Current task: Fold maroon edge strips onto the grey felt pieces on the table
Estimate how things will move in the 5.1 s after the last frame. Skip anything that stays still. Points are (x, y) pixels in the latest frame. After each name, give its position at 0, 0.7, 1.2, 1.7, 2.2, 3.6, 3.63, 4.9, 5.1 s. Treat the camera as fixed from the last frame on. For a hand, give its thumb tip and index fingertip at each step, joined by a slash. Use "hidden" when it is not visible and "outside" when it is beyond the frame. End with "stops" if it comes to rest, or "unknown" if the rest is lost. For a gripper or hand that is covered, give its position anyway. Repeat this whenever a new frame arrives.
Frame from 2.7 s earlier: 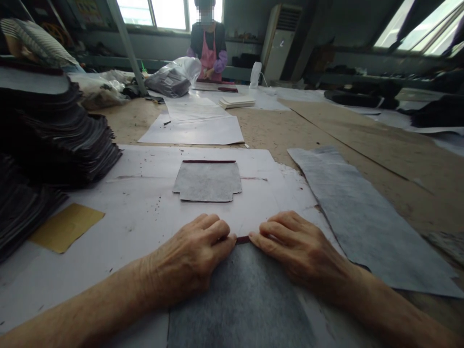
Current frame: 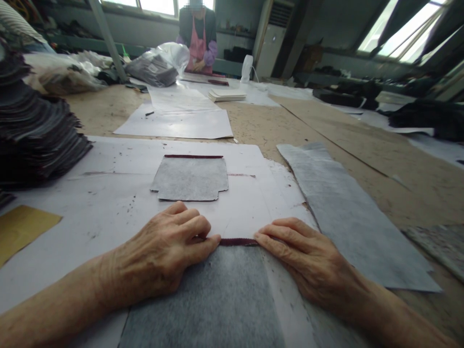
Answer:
grey felt piece with maroon edge: (207, 302) (204, 301) (201, 306) (196, 309) (206, 305) (185, 289) (185, 290) (195, 281) (199, 277)
left hand: (200, 243)/(224, 243) (198, 241)/(222, 243) (199, 243)/(222, 243) (189, 235)/(203, 231) (176, 237)/(192, 242) (149, 246)/(169, 251) (148, 247)/(167, 253) (184, 274)/(196, 262) (187, 268)/(197, 262)
right hand: (279, 248)/(254, 239) (279, 261)/(252, 245) (277, 243)/(256, 235) (260, 263)/(240, 245) (274, 233)/(246, 232) (205, 245)/(190, 240) (205, 244)/(190, 240) (218, 236)/(205, 230) (211, 235)/(192, 222)

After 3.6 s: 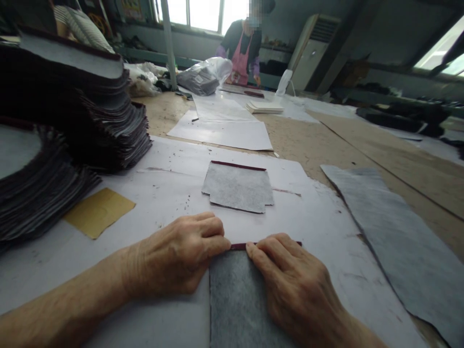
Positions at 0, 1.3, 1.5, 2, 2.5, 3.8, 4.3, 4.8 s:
grey felt piece with maroon edge: (248, 302) (256, 295) (259, 292) (254, 285) (253, 286) (260, 307) (257, 313) (256, 305)
left hand: (211, 250)/(226, 259) (247, 285)/(255, 275) (249, 280)/(254, 275) (246, 277)/(247, 279) (246, 285)/(246, 275) (243, 287)/(245, 272) (235, 284)/(247, 266) (253, 258)/(251, 266)
right hand: (265, 260)/(245, 251) (277, 254)/(260, 245) (267, 251)/(247, 234) (263, 259)/(251, 228) (259, 273)/(249, 233) (269, 277)/(256, 236) (276, 256)/(274, 252) (270, 261)/(261, 270)

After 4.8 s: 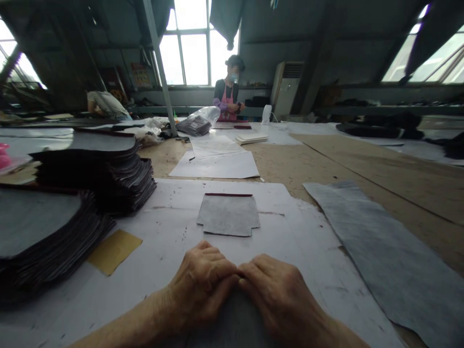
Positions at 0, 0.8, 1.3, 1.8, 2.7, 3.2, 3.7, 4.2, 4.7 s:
grey felt piece with maroon edge: (238, 317) (237, 301) (241, 270) (229, 219) (223, 219) (220, 219) (240, 215) (236, 215) (236, 214)
grey felt piece with maroon edge: (406, 285) (406, 285) (406, 285) (406, 285) (406, 285) (406, 285) (406, 285) (406, 285) (460, 314)
left hand: (234, 274)/(235, 284) (218, 243)/(214, 255) (211, 237)/(203, 248) (213, 188)/(208, 193) (209, 192)/(208, 194) unknown
right hand: (248, 276)/(244, 287) (273, 253)/(275, 264) (277, 240)/(287, 250) (248, 189)/(252, 194) (249, 194)/(252, 195) (248, 195)/(251, 194) (262, 183)/(265, 182) (367, 271)/(370, 268) (364, 272)/(366, 277)

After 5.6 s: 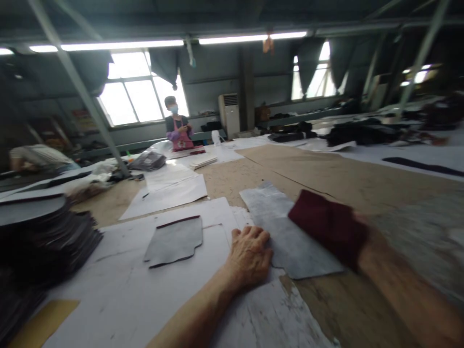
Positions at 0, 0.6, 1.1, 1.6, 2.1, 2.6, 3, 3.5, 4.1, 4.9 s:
grey felt piece with maroon edge: hidden hidden (190, 318) (171, 341) (168, 342) (164, 340) (162, 342) (162, 343) (166, 340) (166, 335)
left hand: (271, 252)/(271, 243) (272, 251)/(268, 247) (168, 297)/(179, 291) (155, 297)/(176, 288) (160, 298)/(178, 283) (173, 284)/(182, 269) (176, 281)/(190, 277) (175, 290)/(189, 287) (175, 289)/(191, 286) (175, 290)/(188, 289)

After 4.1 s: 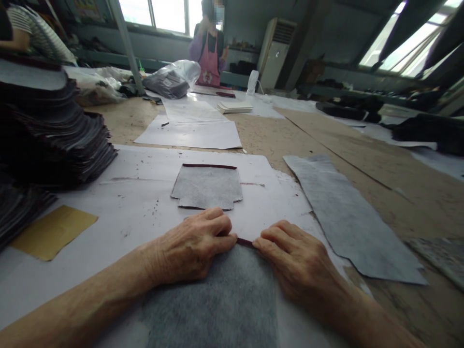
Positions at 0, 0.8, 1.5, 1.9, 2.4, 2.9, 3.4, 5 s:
grey felt piece with maroon edge: (216, 298) (217, 294) (219, 292) (219, 295) (207, 290) (204, 290) (197, 281) (223, 262)
left hand: (220, 243)/(239, 246) (221, 244)/(235, 247) (220, 244)/(241, 246) (221, 244)/(240, 245) (210, 227)/(225, 224) (192, 232)/(210, 240) (190, 224)/(204, 234) (205, 233)/(212, 240)
right hand: (265, 248)/(254, 251) (276, 257)/(262, 251) (290, 252)/(270, 242) (285, 236)/(266, 235) (253, 250)/(239, 246) (250, 253)/(231, 242) (233, 248)/(217, 245) unknown

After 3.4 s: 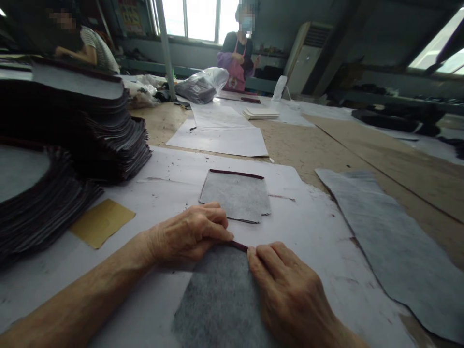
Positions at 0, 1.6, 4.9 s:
grey felt piece with maroon edge: (226, 298) (253, 281) (248, 269)
left hand: (219, 234)/(232, 247) (234, 247)/(242, 256) (241, 258)/(242, 264)

